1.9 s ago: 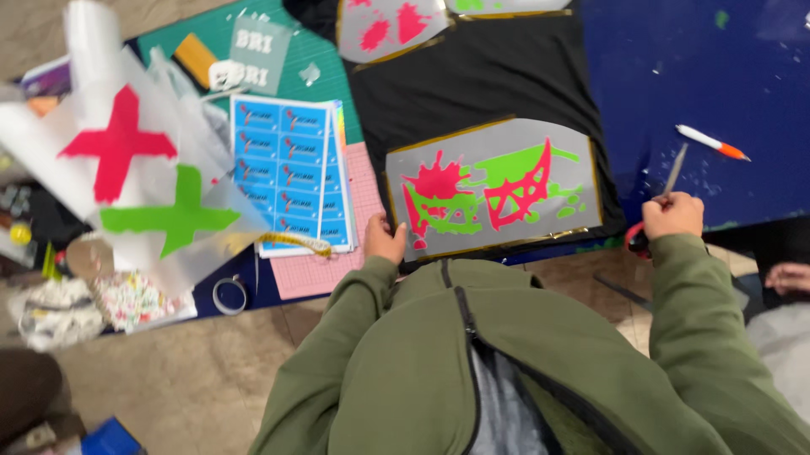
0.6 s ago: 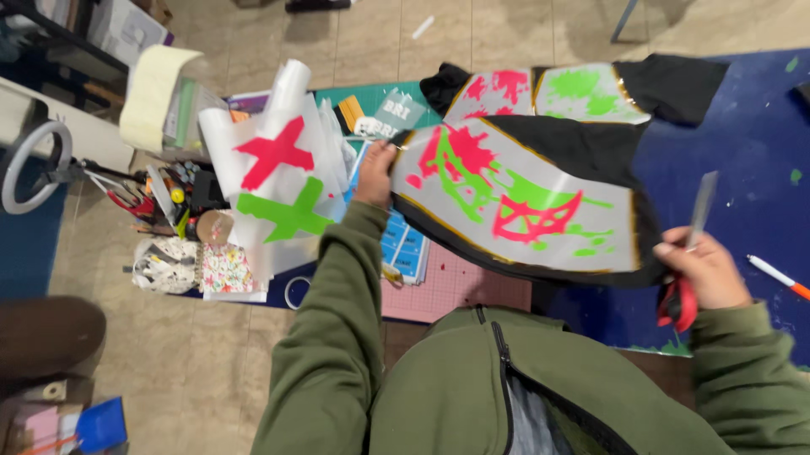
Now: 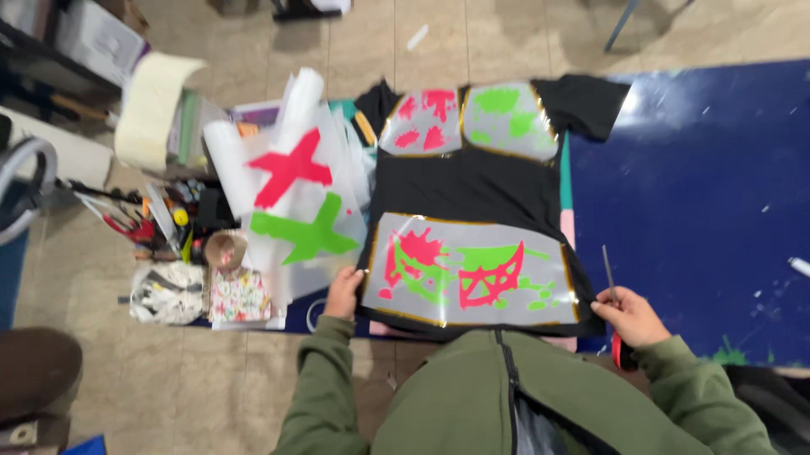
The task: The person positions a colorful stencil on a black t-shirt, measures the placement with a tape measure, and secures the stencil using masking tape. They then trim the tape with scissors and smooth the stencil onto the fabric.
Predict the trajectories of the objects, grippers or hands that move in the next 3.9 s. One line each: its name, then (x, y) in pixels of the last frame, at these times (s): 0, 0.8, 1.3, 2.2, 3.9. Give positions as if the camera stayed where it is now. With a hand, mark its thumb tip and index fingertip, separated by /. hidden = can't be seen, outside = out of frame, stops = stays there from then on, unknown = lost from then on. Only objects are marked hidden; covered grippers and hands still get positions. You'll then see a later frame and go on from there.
black t-shirt with taped stencils: (468, 196) (504, 189) (506, 180) (514, 179) (518, 179)
red-handled scissors: (615, 307) (621, 337) (607, 200) (627, 200) (616, 189)
left hand: (358, 272)/(363, 270) (390, 293)/(386, 288) (397, 295)/(394, 291) (404, 295)/(396, 288) (605, 260)/(601, 224)
right hand: (593, 307)/(595, 304) (603, 332)/(610, 329) (592, 196)/(603, 198) (616, 201)/(615, 197) (601, 164)/(604, 163)

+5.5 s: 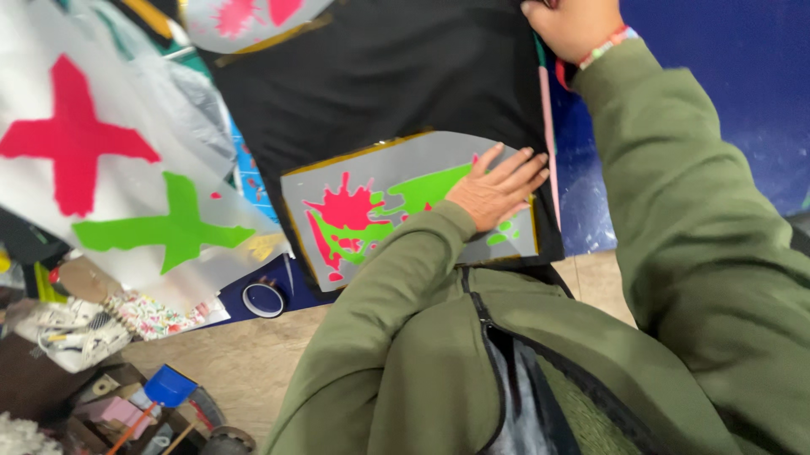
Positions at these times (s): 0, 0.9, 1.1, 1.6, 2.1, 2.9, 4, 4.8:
black t-shirt with taped stencils: (380, 91) (408, 75) (407, 77) (397, 70) (400, 49) (387, 34) (348, 62) (380, 56)
red-handled scissors: (561, 63) outside outside (562, 38) (569, 223) (588, 212) (528, 222) (397, 310)
left hand: (525, 205)/(545, 168) (333, 122)/(296, 85) (333, 123)/(289, 87) (402, 224)/(383, 181) (403, 219)/(380, 180) (324, 240)/(316, 236) (253, 254)/(244, 255) (419, 331)/(391, 297)
right hand: (527, 11)/(531, 4) outside outside (549, 49)/(563, 39) (539, 219)/(576, 193) (567, 203)/(588, 194) (509, 235)/(525, 222) (400, 319)/(387, 311)

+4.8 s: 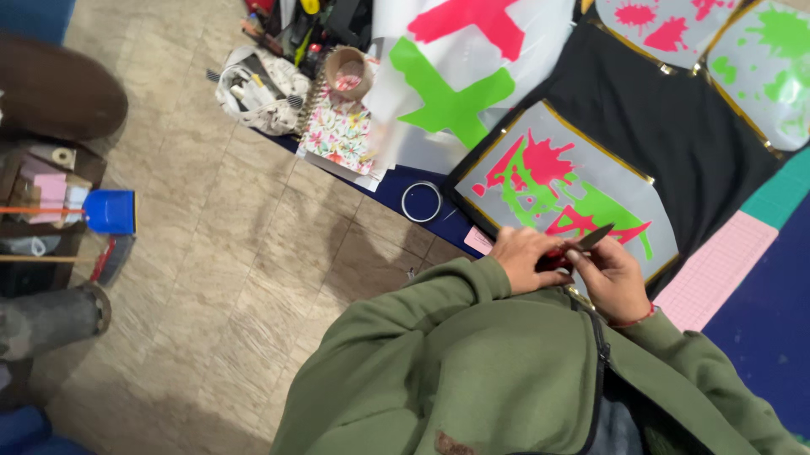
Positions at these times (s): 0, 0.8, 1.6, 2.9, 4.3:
red-handled scissors: (572, 249) (587, 231) (608, 217) hidden (357, 169)
white and orange pen: hidden hidden hidden outside (452, 212)
left hand: (563, 280)/(566, 240) (560, 262)/(559, 220) (594, 250)/(609, 227) (514, 169)/(509, 139) (459, 232)/(467, 229)
right hand: (575, 254)/(571, 242) (589, 259)/(587, 244) (588, 269)/(597, 233) (718, 364)/(727, 365) (589, 341)/(594, 319)

